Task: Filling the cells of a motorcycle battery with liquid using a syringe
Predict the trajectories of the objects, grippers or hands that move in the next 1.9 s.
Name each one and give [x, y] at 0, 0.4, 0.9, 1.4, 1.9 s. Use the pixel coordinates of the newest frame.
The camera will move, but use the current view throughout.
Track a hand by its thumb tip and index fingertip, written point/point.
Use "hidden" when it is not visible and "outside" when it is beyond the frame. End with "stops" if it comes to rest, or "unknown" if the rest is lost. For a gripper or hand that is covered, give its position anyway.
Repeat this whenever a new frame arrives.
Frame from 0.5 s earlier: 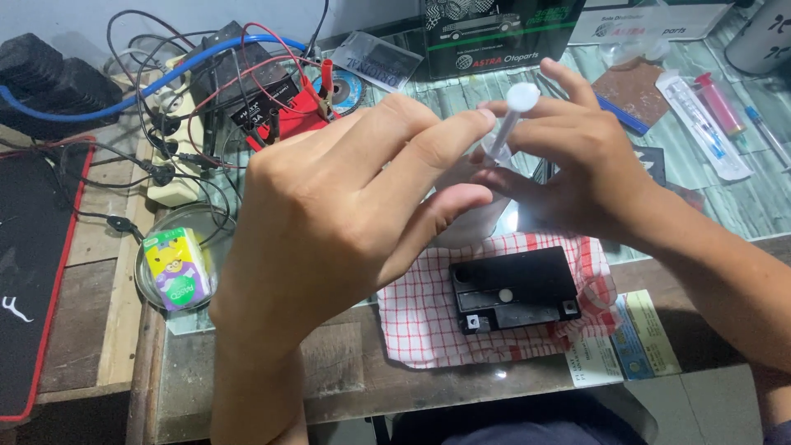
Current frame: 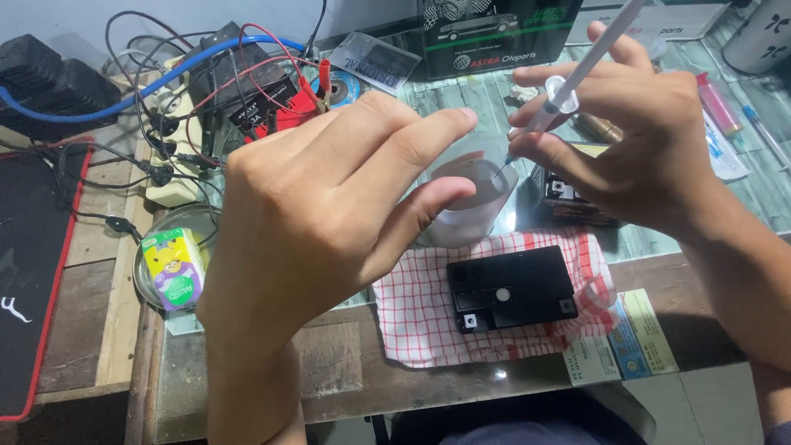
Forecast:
clear plastic syringe: [561, 98] [556, 100] [565, 89] [575, 85] [578, 84]
right hand: [510, 146]/[529, 144] [506, 147]/[527, 139] [506, 140]/[539, 147] [508, 135]/[549, 143] [511, 136]/[554, 142]

